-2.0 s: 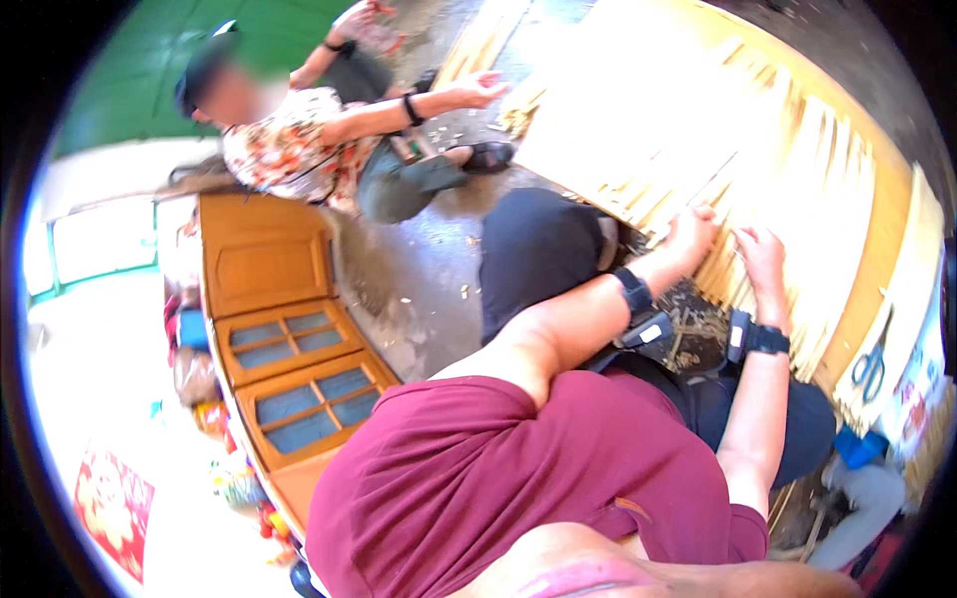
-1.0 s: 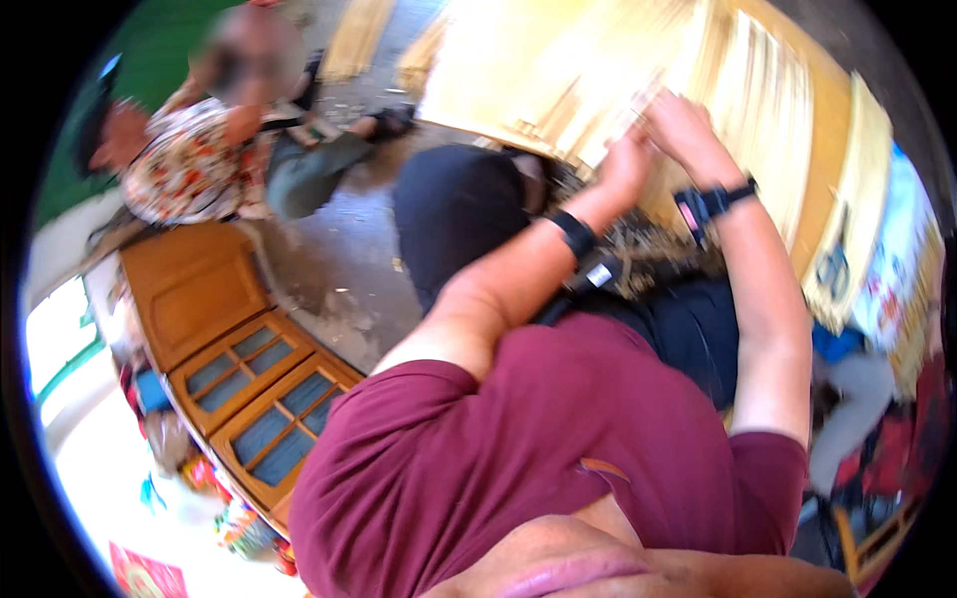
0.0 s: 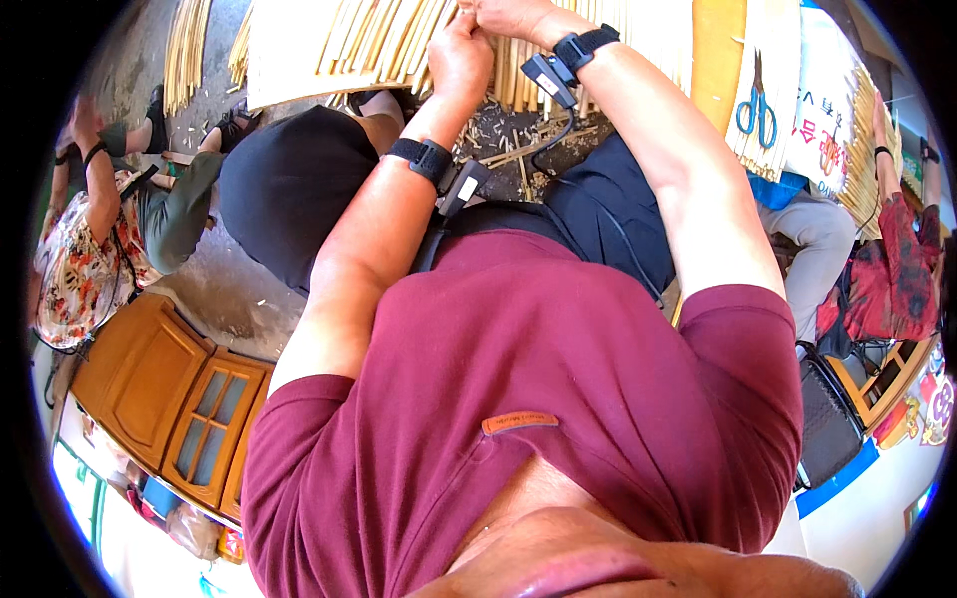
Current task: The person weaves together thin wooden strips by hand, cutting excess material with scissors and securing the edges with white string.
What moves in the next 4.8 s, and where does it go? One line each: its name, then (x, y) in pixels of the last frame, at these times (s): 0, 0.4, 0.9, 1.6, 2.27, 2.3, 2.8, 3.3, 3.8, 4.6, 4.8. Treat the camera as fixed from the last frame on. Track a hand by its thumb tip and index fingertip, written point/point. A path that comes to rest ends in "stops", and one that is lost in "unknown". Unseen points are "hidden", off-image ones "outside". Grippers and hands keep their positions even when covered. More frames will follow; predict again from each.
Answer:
pale wooden strip: hidden (470, 12) (475, 10) (504, 6) (502, 7) (502, 7) (505, 6) (506, 5) outside outside hidden
left hand: (490, 25)/(481, 24) (503, 38)/(501, 31) (513, 43)/(506, 35) (498, 41)/(486, 30) (495, 41)/(484, 29) (495, 41)/(485, 29) (495, 38)/(487, 28) (495, 39)/(489, 31) (488, 26)/(478, 19) (501, 25)/(501, 35) (503, 23)/(499, 32)
right hand: (467, 15)/(468, 7) outside outside (519, 16)/(515, 9) (535, 28)/(514, 21) (535, 28)/(514, 21) (532, 29)/(519, 25) (531, 24)/(520, 22) (530, 15)/(515, 12) (510, 7)/outside (494, 8)/outside

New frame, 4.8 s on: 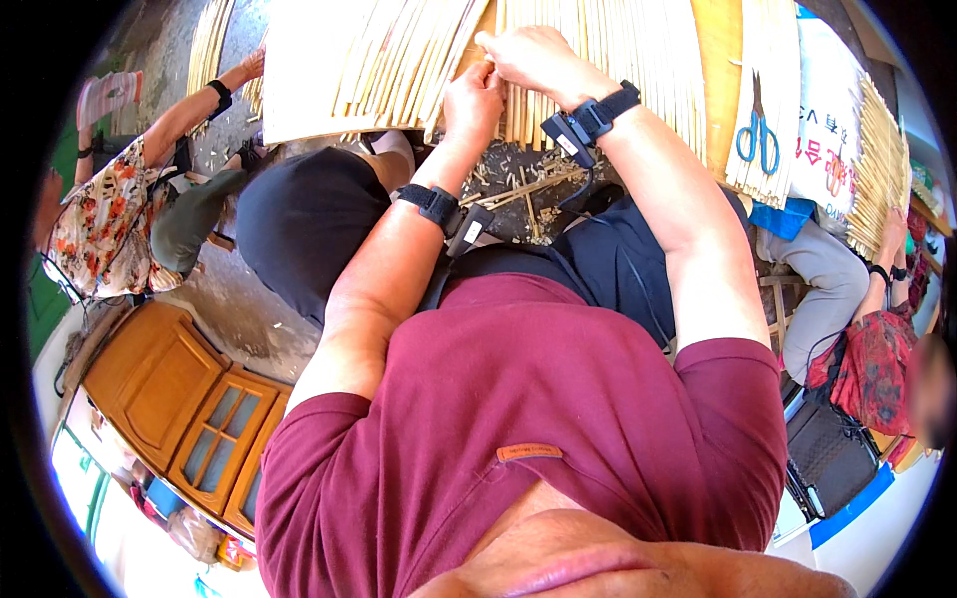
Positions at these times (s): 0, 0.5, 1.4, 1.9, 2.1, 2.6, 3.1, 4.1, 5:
red-streaked wooden strip: hidden hidden (488, 33) (503, 40) (506, 41) (499, 38) (501, 38) (497, 32) hidden
left hand: (502, 70)/(499, 79) (517, 80)/(506, 76) (482, 67)/(473, 58) (494, 74)/(490, 68) (498, 73)/(491, 64) (500, 73)/(494, 66) (506, 79)/(501, 70) (502, 71)/(492, 65) (504, 72)/(491, 61)
right hand: (492, 55)/(490, 45) (444, 40)/(441, 34) outside/(516, 7) (535, 55)/(531, 50) (533, 61)/(525, 57) (538, 64)/(521, 57) (533, 64)/(523, 62) (504, 52)/(500, 39) (489, 30)/(492, 28)

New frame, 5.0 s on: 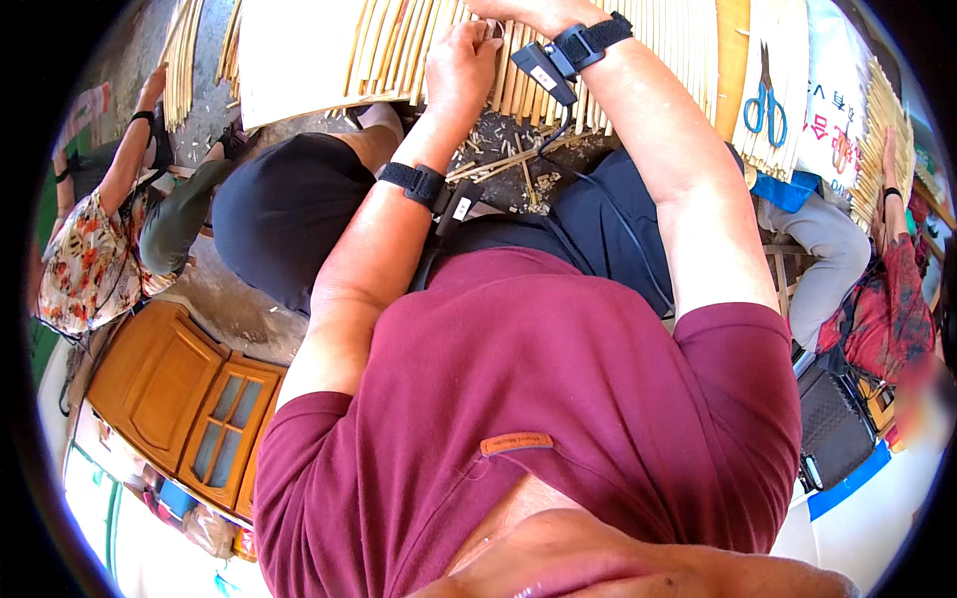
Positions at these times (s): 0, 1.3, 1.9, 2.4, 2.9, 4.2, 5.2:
white string with needle: hidden (530, 2) (525, 22) (525, 24) (525, 28) (524, 32) (515, 35)
left hand: (496, 39)/(482, 28) (502, 23)/(513, 30) (491, 28)/(504, 27) (494, 30)/(505, 28) (504, 33)/(506, 36) stops
right hand: outside outside (533, 17)/(523, 13) (539, 22)/(523, 16) (538, 22)/(528, 22) (533, 28)/(525, 22) (528, 23)/(534, 29)

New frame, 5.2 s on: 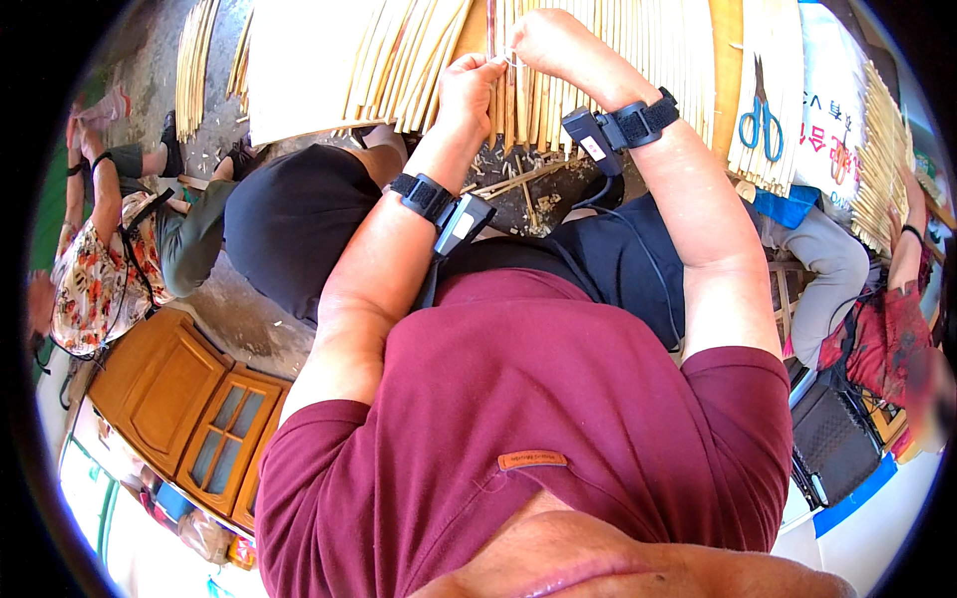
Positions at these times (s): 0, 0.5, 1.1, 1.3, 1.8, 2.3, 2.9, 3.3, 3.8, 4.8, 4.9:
white string with needle: (510, 58) (515, 51) (510, 59) hidden hidden hidden (502, 40) (510, 47) stops
red-streaked wooden strip: (492, 33) (495, 31) (499, 32) (497, 33) hidden hidden (505, 55) (505, 55) (505, 55) hidden hidden
left hand: (499, 57)/(501, 60) (484, 55)/(489, 58) (505, 62)/(493, 64) (505, 62)/(491, 65) (514, 68)/(503, 64) (488, 55)/(504, 55) (493, 47)/(494, 52) (499, 51)/(496, 52) stops
right hand: (522, 46)/(528, 51) (525, 44)/(513, 40) (507, 43)/(508, 41) (501, 40)/(503, 25) (490, 41)/(494, 33) outside (516, 34)/(516, 34) (522, 50)/(512, 40) (519, 49)/(510, 42) (525, 47)/(518, 46) (525, 46)/(518, 45)

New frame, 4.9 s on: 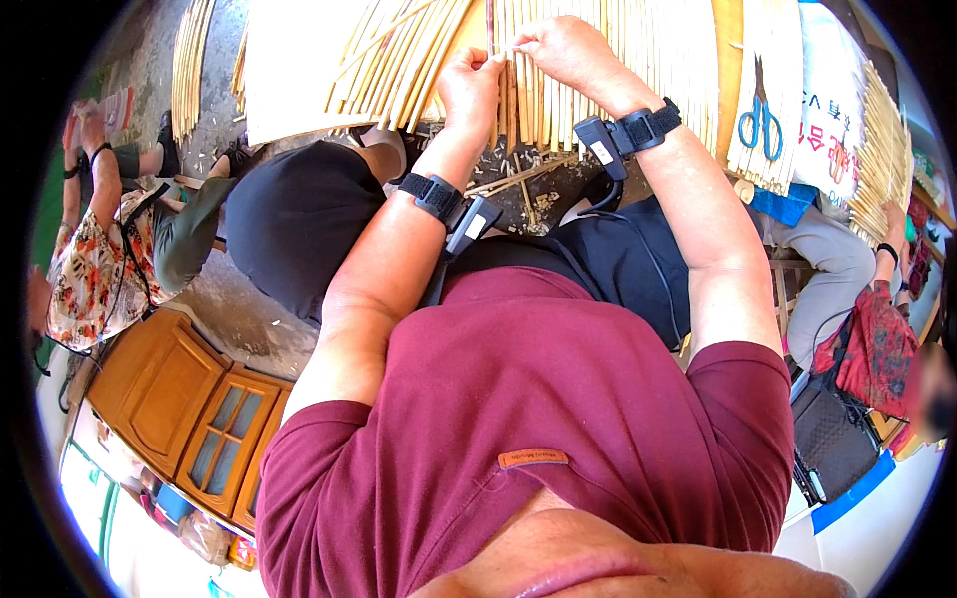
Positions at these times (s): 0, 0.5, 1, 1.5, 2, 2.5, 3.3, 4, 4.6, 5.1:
left hand: (499, 57)/(494, 62) (498, 56)/(498, 63) (498, 54)/(498, 59) (498, 55)/(497, 62) (498, 55)/(495, 61) (497, 56)/(491, 61) (497, 55)/(493, 62) (493, 54)/(491, 60) (493, 52)/(493, 61) (468, 45)/(481, 48)
right hand: (524, 45)/(517, 44) (526, 47)/(518, 46) (521, 46)/(513, 44) (522, 48)/(515, 45) (521, 50)/(513, 48) (522, 49)/(514, 46) (519, 49)/(513, 50) (511, 43)/(511, 43) (515, 44)/(511, 45) (504, 43)/(515, 44)

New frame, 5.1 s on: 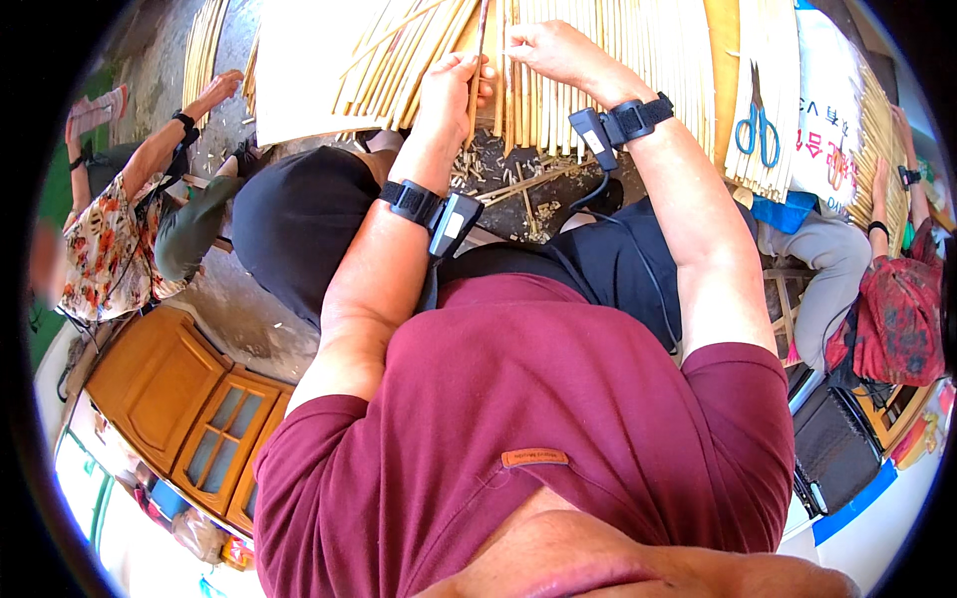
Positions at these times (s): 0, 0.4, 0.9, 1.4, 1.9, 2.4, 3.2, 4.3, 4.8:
white string with needle: (504, 52) (498, 49) (495, 44) (492, 46) (496, 46) (489, 40) hidden hidden (480, 44)
left hand: (473, 54)/(485, 57) (466, 46)/(482, 50) (472, 46)/(493, 46) (475, 49)/(487, 50) (471, 50)/(485, 51) (463, 38)/(480, 45) (521, 66)/(515, 70) (464, 55)/(472, 65) (470, 60)/(481, 70)
right hand: (506, 52)/(518, 53) (503, 45)/(507, 45) (507, 43)/(504, 41) (506, 44)/(498, 42) (511, 43)/(511, 44) (495, 36)/(492, 36) (461, 27)/(460, 32) (488, 40)/(496, 36) (487, 47)/(487, 41)

